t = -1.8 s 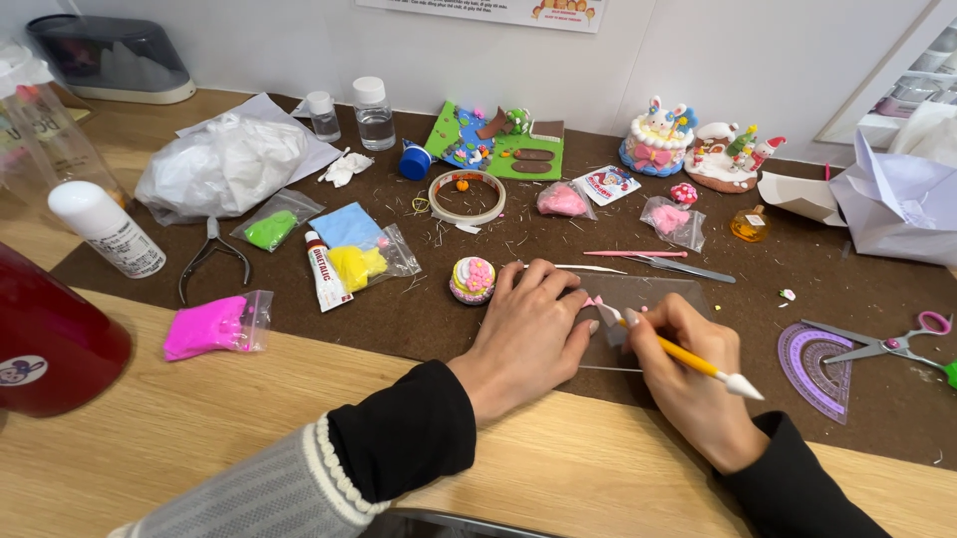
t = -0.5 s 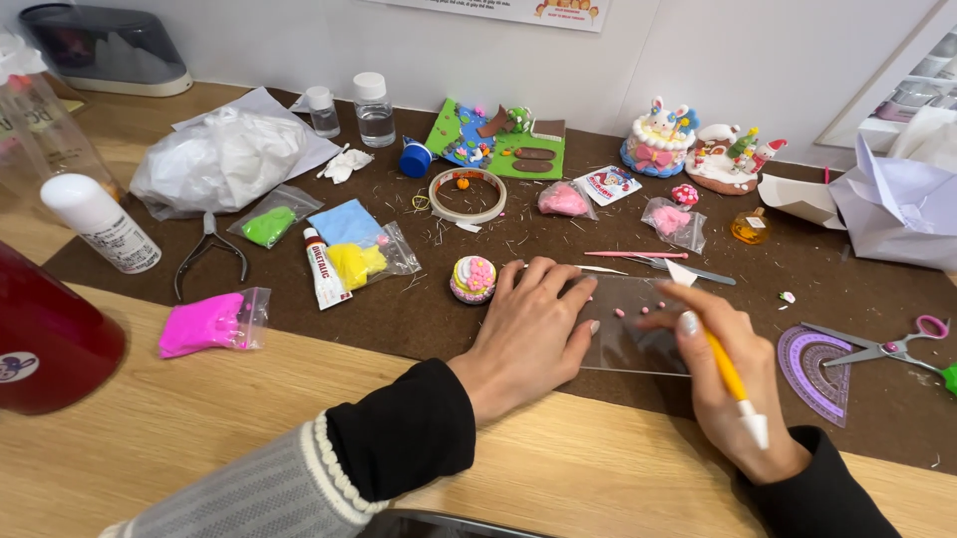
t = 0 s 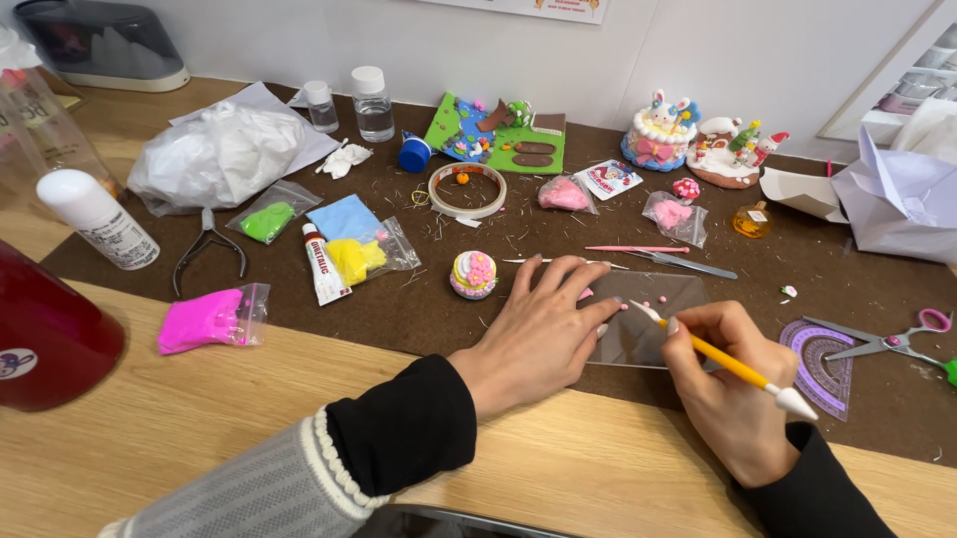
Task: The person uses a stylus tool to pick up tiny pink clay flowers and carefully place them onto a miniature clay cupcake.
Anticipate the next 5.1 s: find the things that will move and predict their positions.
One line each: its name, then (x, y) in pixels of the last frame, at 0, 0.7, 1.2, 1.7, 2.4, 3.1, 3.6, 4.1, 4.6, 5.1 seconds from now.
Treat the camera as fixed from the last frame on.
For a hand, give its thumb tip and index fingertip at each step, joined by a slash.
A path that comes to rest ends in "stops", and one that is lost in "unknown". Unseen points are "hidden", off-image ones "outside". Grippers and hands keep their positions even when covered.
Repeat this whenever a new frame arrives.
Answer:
yellow sculpting tool with white tips: (721, 359) (718, 358) (713, 354) (715, 367) (773, 373) (691, 371) (743, 364) (771, 366) (791, 373) (713, 357)
tiny pink clay ball: (624, 306) (625, 306) (626, 308) (626, 309) (636, 318) (651, 322) (660, 325) (672, 333) stops
left hand: (597, 330)/(616, 306) (598, 331)/(616, 303) (596, 335)/(618, 311) (597, 338)/(618, 312) (605, 335)/(619, 301) (608, 336)/(606, 301) (611, 335)/(607, 299) (653, 335)/(647, 297) (623, 335)/(617, 309) (617, 333)/(616, 317)
right hand: (678, 321)/(682, 332) (676, 321)/(679, 341) (674, 323)/(674, 343) (669, 336)/(674, 358) (716, 333)/(714, 353) (652, 353)/(645, 327) (708, 342)/(680, 324) (760, 340)/(713, 324) (743, 327)/(714, 289) (665, 326)/(666, 343)

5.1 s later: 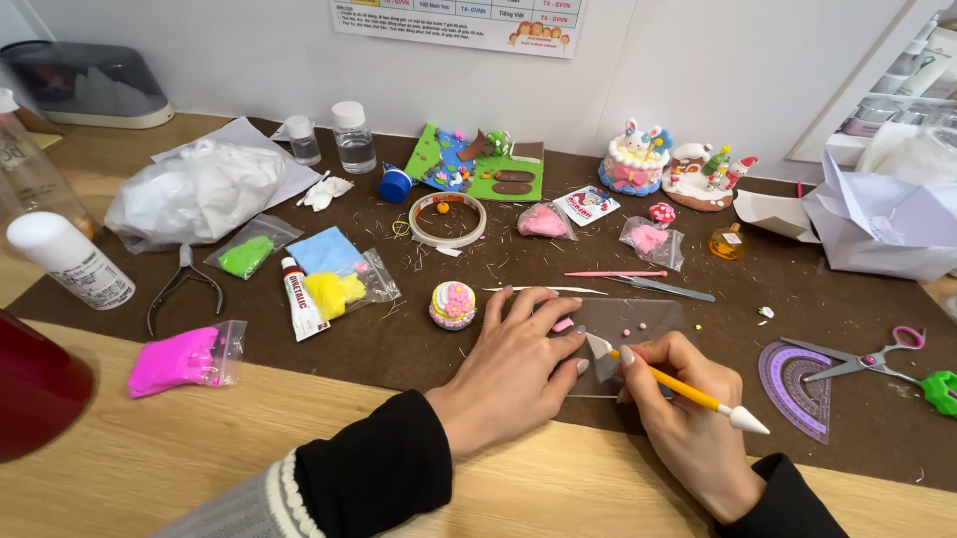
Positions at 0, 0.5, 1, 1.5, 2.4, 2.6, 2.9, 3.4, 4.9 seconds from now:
yellow sculpting tool with white tips: (676, 386) (680, 407) (764, 425) (758, 424) (687, 422) (694, 433) (682, 435) (708, 437) (694, 401)
tiny pink clay ball: (646, 360) (648, 361) (650, 362) (642, 367) (625, 376) (627, 377) (631, 378) (638, 379) hidden
left hand: (581, 363)/(582, 347) (584, 369)/(578, 335) (589, 370)/(569, 343) (636, 392)/(642, 357) (597, 406)/(620, 397) (591, 382)/(587, 353) (589, 379)/(575, 334) (591, 376)/(572, 331) (595, 364)/(592, 316)
right hand: (628, 355)/(630, 372) (638, 368)/(640, 379) (708, 384)/(705, 408) (700, 383)/(698, 404) (650, 393)/(643, 387) (656, 402)/(649, 394) (641, 410)/(625, 382) (671, 411)/(664, 406) (657, 384)/(665, 373)

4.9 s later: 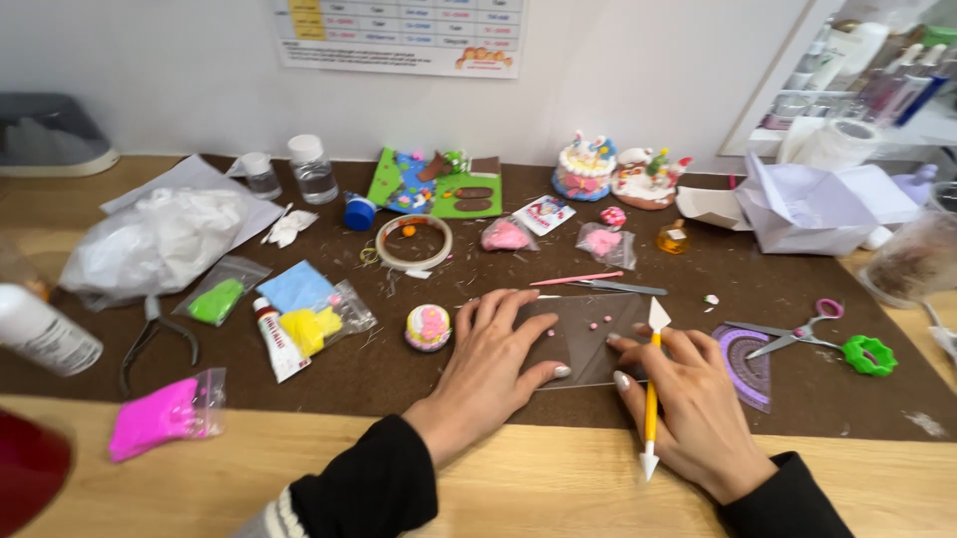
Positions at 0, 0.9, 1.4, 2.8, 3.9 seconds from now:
yellow sculpting tool with white tips: (652, 392) (654, 384) (658, 352) (649, 360) (617, 352)
left hand: (563, 368)/(556, 323) (559, 367)/(549, 330) (561, 368)/(548, 334) (561, 365)/(537, 318) (560, 366)/(543, 330)
right hand: (619, 380)/(626, 368) (626, 374)/(619, 363) (629, 346)/(620, 331) (617, 353)/(610, 338) (577, 336)/(583, 351)

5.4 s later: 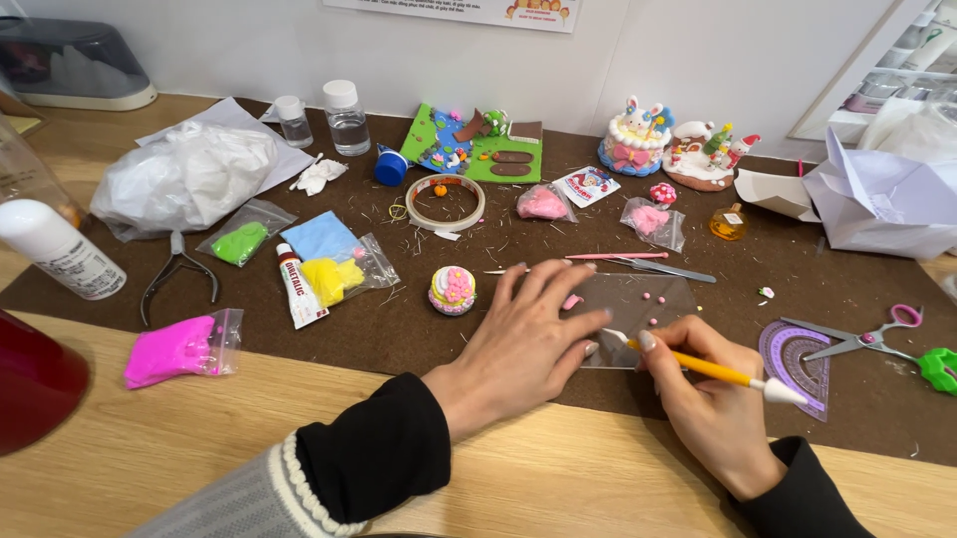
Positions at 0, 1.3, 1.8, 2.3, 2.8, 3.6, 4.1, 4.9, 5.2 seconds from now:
yellow sculpting tool with white tips: (703, 366) (659, 369) (665, 369) (668, 377) (671, 379) (666, 375) (658, 369) (681, 344) (732, 341)
tiny pink clay ball: (631, 344) hidden hidden hidden hidden hidden hidden (617, 316) (583, 368)
left hand: (587, 349)/(605, 320) (597, 352)/(593, 288) (594, 344)/(581, 278) (595, 342)/(581, 278) (595, 342)/(581, 280) (593, 342)/(579, 283) (594, 343)/(579, 292) (587, 319)/(575, 296) (580, 303)/(575, 301)
right hand: (649, 337)/(651, 364) (629, 349)/(623, 329) (636, 346)/(632, 329) (632, 352)/(629, 339) (644, 364)/(628, 346) (654, 379)/(622, 342) (633, 365)/(619, 339) (649, 337)/(631, 312) (704, 307)/(683, 284)

